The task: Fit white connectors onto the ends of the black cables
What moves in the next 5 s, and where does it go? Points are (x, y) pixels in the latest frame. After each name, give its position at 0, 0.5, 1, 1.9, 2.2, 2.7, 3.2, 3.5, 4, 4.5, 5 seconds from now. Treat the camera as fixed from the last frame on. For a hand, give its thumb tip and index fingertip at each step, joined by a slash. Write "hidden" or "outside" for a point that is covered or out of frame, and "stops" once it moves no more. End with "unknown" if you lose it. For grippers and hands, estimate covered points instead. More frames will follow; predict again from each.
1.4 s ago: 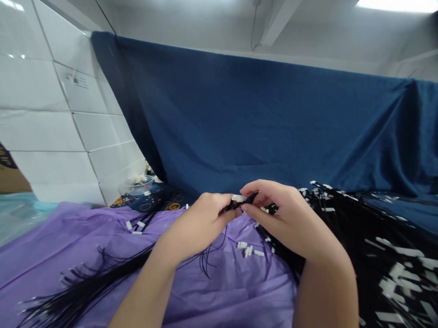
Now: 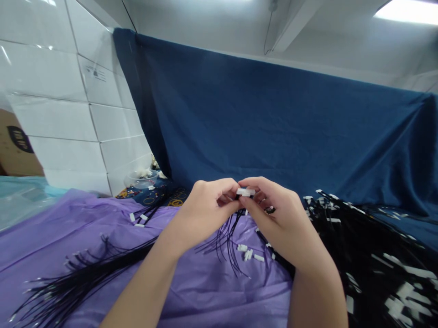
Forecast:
black cable bundle with white connector: (241, 204) (244, 203) (245, 200) (248, 199) (242, 206) (240, 214) (240, 210) (239, 213) (240, 218) (245, 221) (255, 216)
left hand: (241, 200)/(242, 204) (238, 198)/(240, 201) (239, 191)/(234, 190) (228, 186)/(234, 172) (224, 183)/(227, 168) (227, 194)/(234, 177) (232, 198)/(235, 194) (238, 199)/(236, 196) (238, 204)/(240, 206) (242, 212)/(244, 211) (244, 215)/(258, 174)
right hand: (246, 197)/(238, 190) (249, 198)/(241, 185) (250, 194)/(246, 179) (251, 207)/(240, 196) (249, 216)/(235, 204) (248, 216)/(233, 211) (249, 213)/(233, 203) (241, 229)/(237, 199) (245, 197)/(232, 179) (250, 192)/(240, 170) (267, 185)/(260, 159)

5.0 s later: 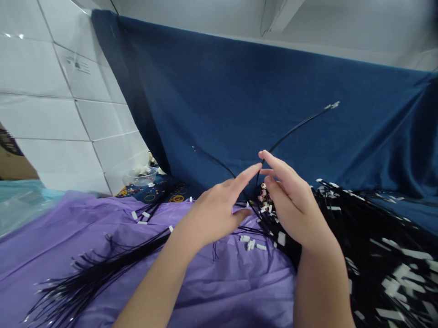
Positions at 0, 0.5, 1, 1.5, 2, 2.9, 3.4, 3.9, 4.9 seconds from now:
black cable bundle with white connector: (257, 211) (267, 212) (274, 213) (268, 211) (242, 193) (248, 198) (251, 200) (239, 199) (249, 197)
left hand: (246, 210)/(259, 168) (260, 230)/(267, 204) (273, 235)/(280, 224) (262, 207)/(265, 216) (250, 185)/(253, 197) (248, 200)/(255, 212) (249, 201)/(256, 213) (246, 190)/(244, 204) (250, 195)/(255, 204)
right hand: (269, 179)/(260, 153) (283, 173)/(278, 143) (327, 165)/(326, 133) (339, 164)/(352, 140) (363, 162)/(372, 144) (334, 156)/(337, 153) (304, 159)/(304, 157) (324, 155)/(321, 153) (287, 174)/(284, 169)

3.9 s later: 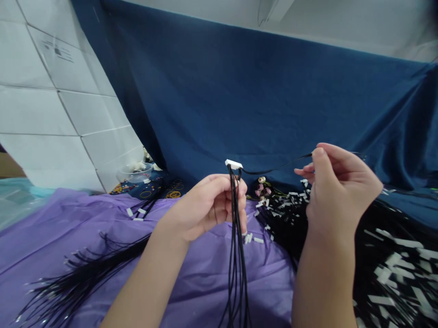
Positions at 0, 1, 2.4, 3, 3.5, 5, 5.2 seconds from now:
black cable bundle with white connector: (235, 193) (246, 191) (248, 181) stops
left hand: (242, 184)/(240, 198) (246, 189)/(251, 198) (251, 183)/(252, 185) (246, 184)/(247, 188) (247, 183)/(249, 191) (240, 186)/(249, 182) (242, 186)/(250, 182)
right hand: (323, 147)/(319, 144) (284, 167)/(281, 163) (255, 176)/(250, 180) (249, 177)/(248, 182) (250, 177)/(247, 181) stops

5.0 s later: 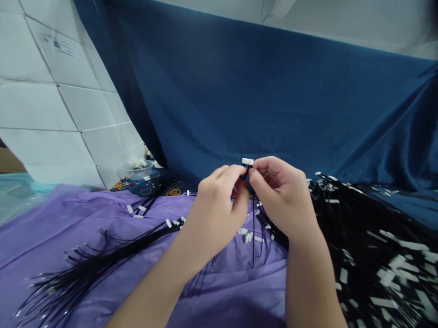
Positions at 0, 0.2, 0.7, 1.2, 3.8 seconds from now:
black cable bundle with white connector: (248, 180) (248, 180) (245, 184) (242, 184) (265, 175)
right hand: (252, 175)/(249, 177) (253, 174)/(249, 177) (252, 177)/(248, 183) (246, 177)/(243, 183) (272, 159)/(269, 156)

